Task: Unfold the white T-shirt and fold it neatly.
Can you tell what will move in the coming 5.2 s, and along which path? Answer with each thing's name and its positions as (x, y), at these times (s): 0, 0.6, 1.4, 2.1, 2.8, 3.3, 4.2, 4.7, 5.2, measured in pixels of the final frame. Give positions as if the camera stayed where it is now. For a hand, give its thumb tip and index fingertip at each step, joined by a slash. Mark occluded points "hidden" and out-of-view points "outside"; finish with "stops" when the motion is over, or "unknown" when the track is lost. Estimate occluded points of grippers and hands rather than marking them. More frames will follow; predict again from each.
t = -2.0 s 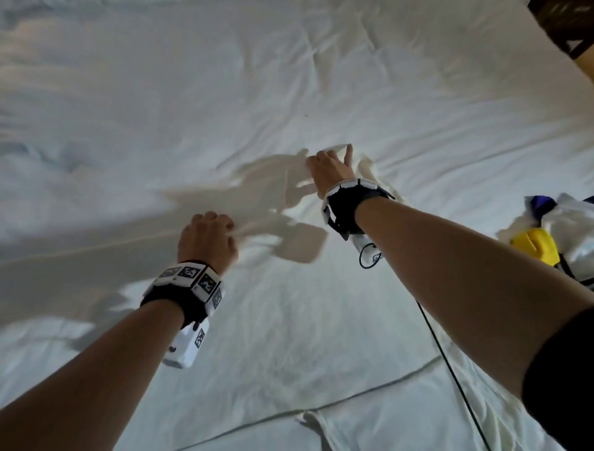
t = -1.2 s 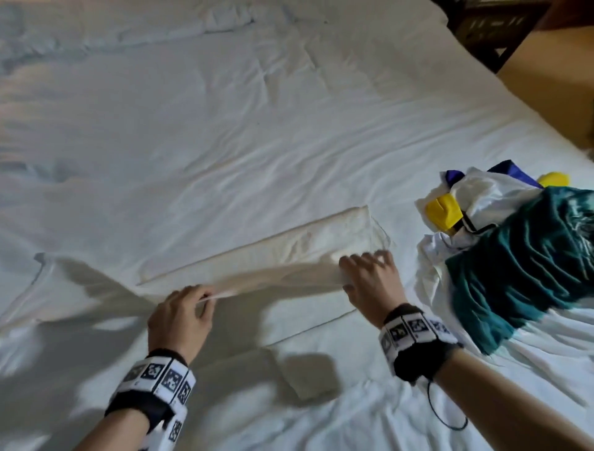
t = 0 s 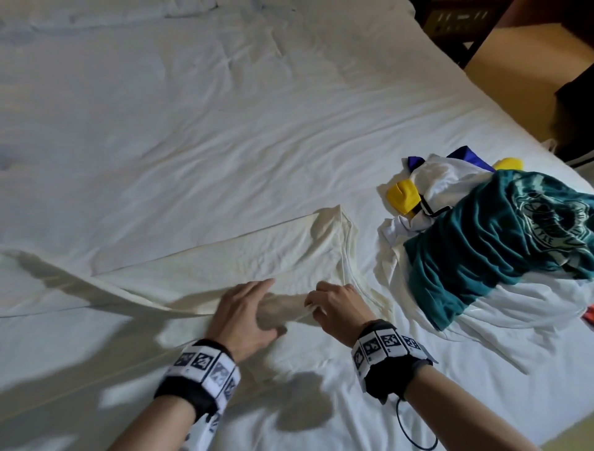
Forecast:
white T-shirt with football player print: (186, 325) (184, 320) (185, 315) (187, 311) (192, 333) (156, 350) (129, 357) (149, 356) (150, 350)
left hand: (284, 329)/(273, 280) (271, 282)/(254, 273) (234, 267)/(235, 275) (235, 270)/(238, 281) (84, 303)/(98, 274) outside outside outside (9, 362)/outside
right hand: (316, 308)/(306, 306) (319, 239)/(317, 240) (326, 220)/(338, 224) (295, 252)/(305, 224) (163, 335)/(155, 302) (154, 324)/(138, 316) (109, 316)/(110, 316) (125, 342)/(118, 341) (109, 374)/(117, 312)

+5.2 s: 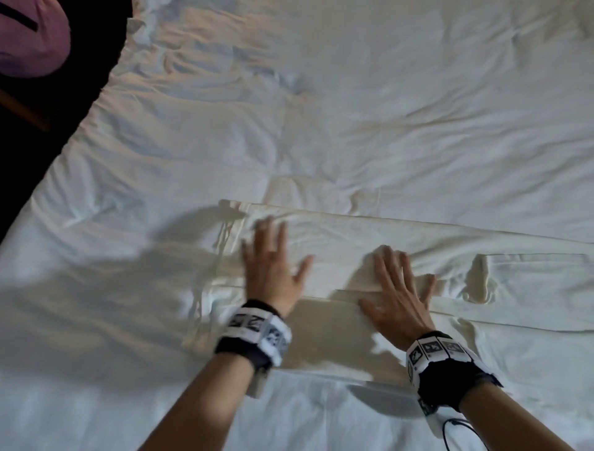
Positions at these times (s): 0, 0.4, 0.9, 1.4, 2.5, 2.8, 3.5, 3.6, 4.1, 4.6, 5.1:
white T-shirt with football player print: (408, 302) (410, 307) (393, 303) (388, 304) (441, 295) (433, 299) (426, 312) (426, 312) (411, 309) (469, 314) (521, 332)
left hand: (309, 255)/(284, 225) (276, 246)/(256, 219) (386, 291)/(376, 259) (503, 323)/(515, 278) (509, 304)/(488, 264) (496, 301)/(479, 265) (365, 275)/(351, 241) (305, 255)/(293, 226) (257, 217)/(260, 202) (347, 231)/(352, 223) outside
right hand: (359, 302)/(375, 252) (378, 300)/(380, 260) (459, 314)/(453, 310) (569, 332)/(559, 290) (542, 299)/(547, 264) outside (344, 360)/(361, 328) (302, 353)/(326, 320) (215, 349)/(217, 344) (360, 330)/(359, 336) outside

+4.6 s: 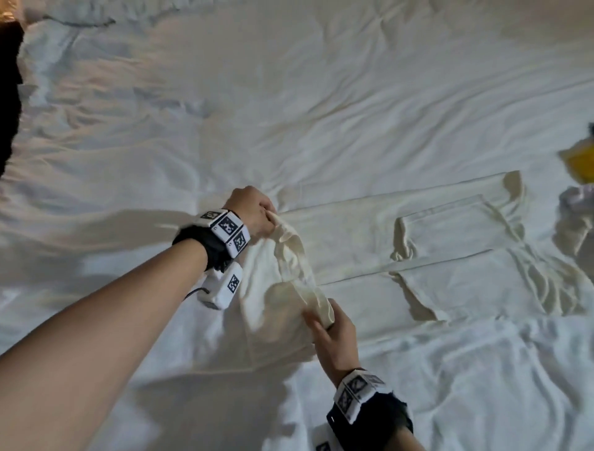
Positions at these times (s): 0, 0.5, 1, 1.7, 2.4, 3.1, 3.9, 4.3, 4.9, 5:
white T-shirt with football player print: (390, 265) (442, 266) (448, 270) (449, 256) (411, 307) (408, 324) (407, 317) (436, 54) (353, 249) (353, 248)
left hand: (272, 227)/(275, 220) (495, 171)/(483, 175) (500, 184)/(498, 177) (379, 211)/(373, 211) (341, 376)/(339, 386) (378, 303)/(359, 268) (365, 229)/(356, 229) (348, 8)/outside (305, 338)/(311, 322) (304, 343)/(314, 328)
right hand: (305, 310)/(307, 316) (524, 284)/(512, 283) (566, 300)/(573, 284) (406, 312)/(407, 330) (502, 379)/(507, 400) (464, 312)/(481, 280) (472, 230)/(477, 240) outside (450, 313)/(446, 302) (452, 317)/(450, 311)

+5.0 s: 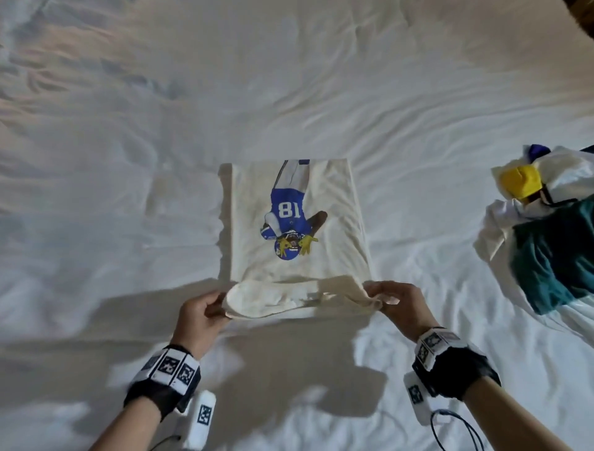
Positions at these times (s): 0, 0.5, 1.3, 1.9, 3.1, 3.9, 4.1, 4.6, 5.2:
white T-shirt with football player print: (297, 237) (295, 246) (295, 246) (298, 245) (322, 257) (390, 255) (390, 253) (331, 266) (341, 310)
left hand: (234, 319)/(241, 304) (286, 280)/(280, 248) (248, 196)/(237, 176) (245, 299)/(233, 298) (381, 258)/(384, 258) (364, 194)/(359, 182) (343, 195)/(348, 181) (250, 261)/(246, 256) (289, 254)/(282, 267)
right hand: (372, 305)/(366, 299) (299, 279)/(301, 246) (326, 195)/(339, 174) (353, 290)/(372, 276) (332, 319)/(334, 327) (415, 305)/(411, 309) (355, 283)/(350, 292) (336, 330)/(340, 337) (381, 265)/(389, 284)

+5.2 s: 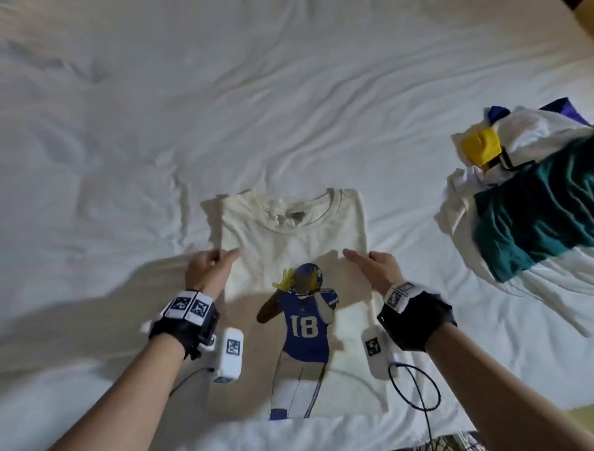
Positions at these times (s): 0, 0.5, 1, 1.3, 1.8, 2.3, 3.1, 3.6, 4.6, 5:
white T-shirt with football player print: (299, 302) (298, 288) (298, 288) (298, 288) (293, 301) (8, 318) outside outside outside outside
left hand: (239, 249)/(234, 262) (275, 220)/(248, 187) (298, 314)/(288, 281) (234, 326)/(211, 300) (225, 309)/(238, 285) outside outside outside outside outside
right hand: (340, 250)/(350, 268) (331, 226)/(357, 195) (296, 321)/(308, 285) (356, 317)/(385, 290) (353, 308)/(338, 271) (91, 250)/(75, 209) outside outside outside outside

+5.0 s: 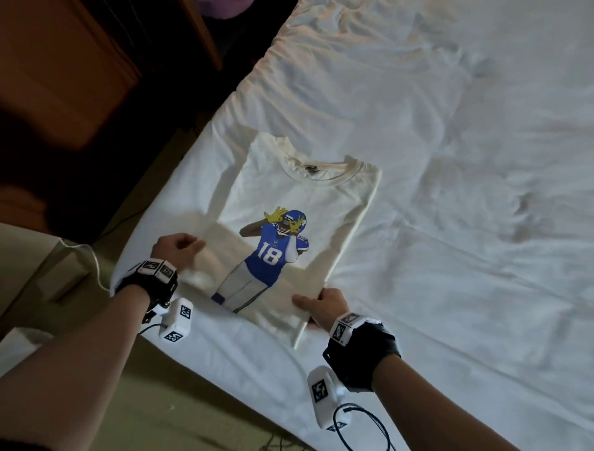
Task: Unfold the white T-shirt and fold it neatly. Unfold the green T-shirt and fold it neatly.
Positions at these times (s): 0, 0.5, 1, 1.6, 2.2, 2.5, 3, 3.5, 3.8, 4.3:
white T-shirt with football player print: (283, 237) (313, 241) hidden hidden hidden hidden hidden hidden hidden hidden
left hand: (205, 244)/(199, 246) (443, 218)/(446, 217) outside outside unknown
right hand: (288, 299)/(297, 301) (472, 291)/(469, 292) outside unknown

